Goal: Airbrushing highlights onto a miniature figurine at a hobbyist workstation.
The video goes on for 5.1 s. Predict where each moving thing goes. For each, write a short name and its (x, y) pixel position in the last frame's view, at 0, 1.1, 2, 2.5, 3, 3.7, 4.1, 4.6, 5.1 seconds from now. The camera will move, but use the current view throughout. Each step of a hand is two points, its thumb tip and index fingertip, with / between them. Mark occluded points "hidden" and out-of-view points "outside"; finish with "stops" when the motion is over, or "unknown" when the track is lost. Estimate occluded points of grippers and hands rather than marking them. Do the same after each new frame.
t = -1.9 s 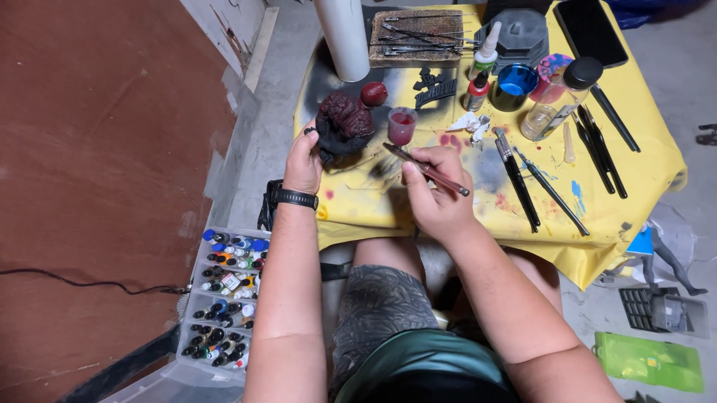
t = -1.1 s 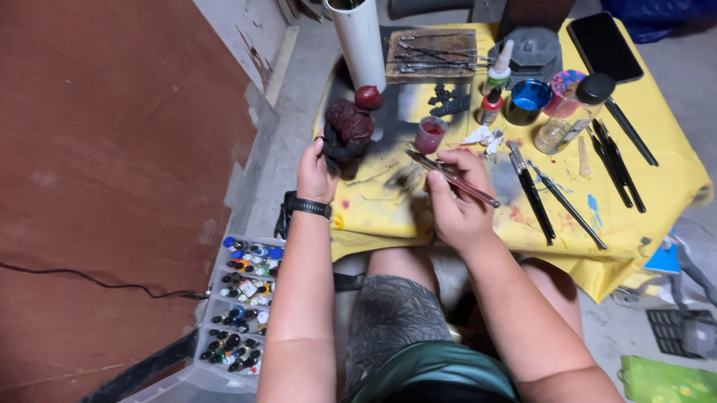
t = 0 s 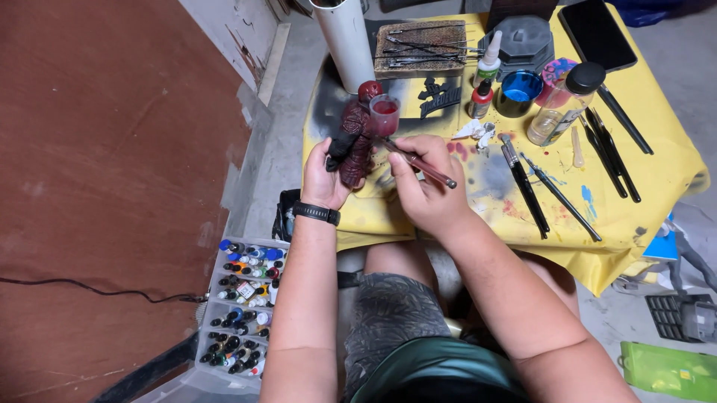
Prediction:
dark red figurine: (355, 134) (358, 134) (362, 123) (362, 123) (364, 122) (363, 123) (362, 124) (362, 124) (356, 125)
red airbrush with paint cup: (408, 158) (435, 150) (435, 146) (430, 149) (418, 162) (415, 163) (421, 164) (417, 166) (424, 170)
left hand: (330, 135)/(360, 139) (327, 144)/(338, 131) (334, 142)/(339, 132) (340, 144)/(342, 135) (343, 144)/(342, 135) (347, 145)/(342, 134) (339, 141)/(341, 135) (334, 139)/(342, 139) (327, 135)/(343, 138)
right hand: (398, 152)/(402, 143) (421, 142)/(422, 130) (422, 141)/(421, 125) (417, 145)/(421, 136) (407, 159)/(413, 151) (404, 160)/(409, 153) (408, 159)/(413, 151) (405, 162)/(411, 155) (411, 163)/(415, 152)

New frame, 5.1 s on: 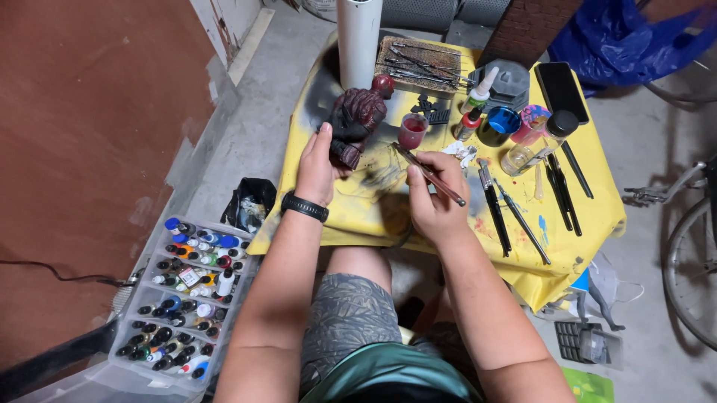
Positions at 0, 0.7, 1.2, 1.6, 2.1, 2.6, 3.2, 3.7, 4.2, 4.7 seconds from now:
dark red figurine: (356, 120) (371, 134) (370, 132) (370, 132) (371, 131) (368, 128) (364, 127) (352, 133) (363, 133) (364, 134)
red airbrush with paint cup: (426, 172) (422, 163) (418, 164) (416, 164) (422, 163) (421, 163) (407, 179) (439, 183) (442, 161) (433, 153)
left hand: (326, 123)/(340, 131) (341, 130)/(363, 145) (340, 130)/(364, 144) (341, 130)/(364, 143) (339, 130)/(361, 143) (337, 131)/(360, 144) (335, 133)/(358, 143) (329, 138)/(357, 138) (335, 136)/(359, 142) (337, 135)/(358, 141)
right hand: (415, 164)/(421, 154) (412, 156)/(421, 149) (408, 157)/(417, 151) (407, 158)/(415, 151) (412, 156)/(420, 151) (412, 154)/(416, 142) (396, 175)/(403, 164) (430, 177)/(436, 163) (430, 149)/(433, 137) (422, 143)/(430, 136)

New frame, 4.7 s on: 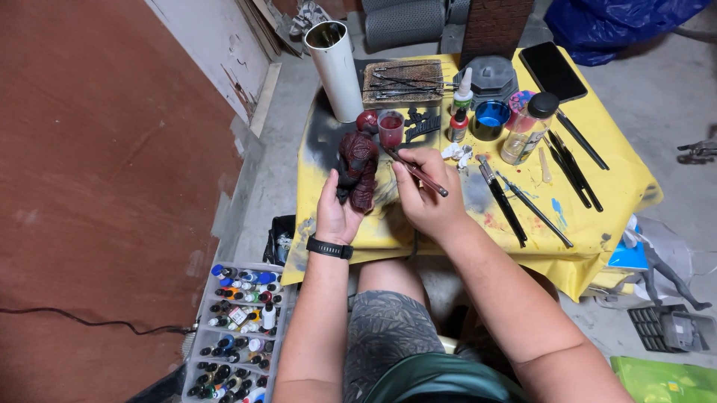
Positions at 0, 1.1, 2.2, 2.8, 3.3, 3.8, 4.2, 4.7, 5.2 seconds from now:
dark red figurine: (358, 161) (356, 162) (364, 182) (383, 177) (379, 167) (366, 134) (365, 131) (364, 129) (356, 116)
red airbrush with paint cup: (411, 168) (431, 180) (417, 200) (427, 199) (428, 199) (450, 219) (447, 222) stops
left hand: (334, 168)/(355, 169) (334, 170)/(353, 165) (346, 175)/(367, 161) (347, 183)/(369, 166) (392, 175)/(366, 154) (370, 147)/(357, 115) (369, 148)/(358, 120) (369, 140)/(354, 112) (360, 126)/(341, 99)
right hand: (399, 161)/(404, 153) (421, 175)/(424, 162) (378, 217)/(406, 177) (387, 210)/(422, 174) (391, 210)/(424, 174) (417, 231)/(441, 198) (421, 233)/(435, 205) stops

